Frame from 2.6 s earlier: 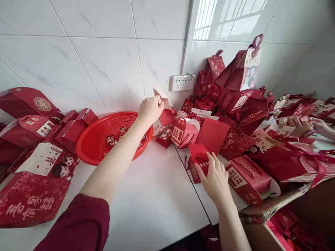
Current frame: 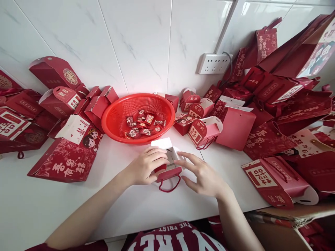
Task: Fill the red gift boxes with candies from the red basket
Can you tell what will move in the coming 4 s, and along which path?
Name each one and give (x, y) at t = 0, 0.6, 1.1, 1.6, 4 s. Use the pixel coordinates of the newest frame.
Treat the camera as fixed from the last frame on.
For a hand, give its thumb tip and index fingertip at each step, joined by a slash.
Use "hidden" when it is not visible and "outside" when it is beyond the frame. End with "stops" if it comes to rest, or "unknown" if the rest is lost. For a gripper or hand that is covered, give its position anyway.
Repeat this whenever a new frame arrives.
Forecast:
red gift box with rounded flap and cord handles: (166, 165) (165, 161) (166, 161) (166, 162) (160, 162)
left hand: (160, 170)/(171, 164) (149, 172)/(154, 173) (156, 170)/(160, 173) (162, 174)/(166, 177) unknown
right hand: (185, 176)/(175, 163) (183, 167)/(175, 159) (187, 157)/(177, 158) (175, 149)/(178, 154) (186, 142)/(189, 150)

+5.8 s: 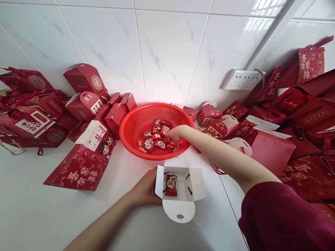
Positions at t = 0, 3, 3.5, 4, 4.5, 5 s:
small red and white wrapped candy: (173, 144) (179, 194) stops
small orange-red wrapped candy: (142, 149) (142, 149) (142, 149) (142, 149) (148, 144) (164, 148)
left hand: (171, 204)/(174, 171) (178, 199)/(179, 169) (172, 203)/(174, 170) (169, 202)/(172, 170) (169, 203)/(172, 169) unknown
right hand: (179, 149)/(171, 144) (189, 155)/(180, 157) (151, 146)/(146, 143) (152, 139)/(148, 139) (153, 147)/(149, 149) (165, 152)/(159, 153)

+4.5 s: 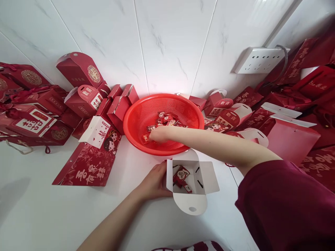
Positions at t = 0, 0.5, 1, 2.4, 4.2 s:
red gift box with rounded flap and cord handles: (187, 181) (189, 182) (192, 185) (193, 189) hidden
small orange-red wrapped candy: (154, 139) (174, 145) (197, 177) hidden hidden
right hand: (158, 141)/(154, 143) (176, 149)/(168, 150) (219, 162)/(205, 155) (208, 190)/(199, 178) (210, 186)/(207, 167)

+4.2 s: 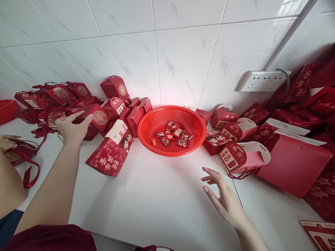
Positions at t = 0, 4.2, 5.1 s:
plain red tapered gift box with white-lined flaps: (291, 162) (282, 178) (262, 179)
right hand: (206, 187)/(204, 169) (274, 143)/(280, 155) (263, 178)/(251, 177)

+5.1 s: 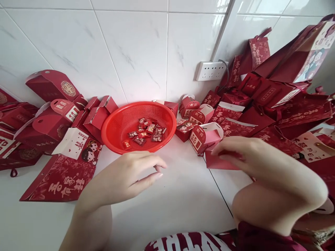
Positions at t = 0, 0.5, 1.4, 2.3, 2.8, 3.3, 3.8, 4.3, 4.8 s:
plain red tapered gift box with white-lined flaps: (220, 157) (166, 172) (173, 171) (162, 168) (151, 167) (145, 172) (153, 165) (154, 164) (157, 163)
large red candy packet: hidden hidden hidden hidden hidden (150, 128) (147, 109) (164, 113) (168, 149)
left hand: (159, 173)/(165, 171) (159, 165)/(162, 162) (170, 175)/(170, 176) (153, 185)/(151, 185) (149, 162)/(160, 151) (140, 172)/(150, 166) (150, 171)/(161, 146) (151, 167)/(164, 144) (160, 169)/(167, 155)
right hand: (221, 155)/(214, 156) (167, 162)/(167, 172) (180, 168)/(188, 180) unknown

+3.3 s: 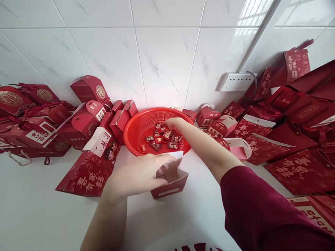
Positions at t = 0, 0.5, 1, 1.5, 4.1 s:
plain red tapered gift box with white-lined flaps: (171, 178) (177, 172) (179, 172) (182, 171) (178, 177)
large red candy packet: (167, 132) (170, 113) (198, 121) (211, 161) hidden
left hand: (166, 177)/(175, 173) (175, 179)/(187, 154) (176, 174)/(189, 152) (187, 178)/(192, 164) (169, 182)/(171, 193)
right hand: (165, 130)/(165, 127) (168, 116)/(166, 115) (196, 126)/(193, 118) (212, 164)/(200, 161) (148, 149)/(150, 152)

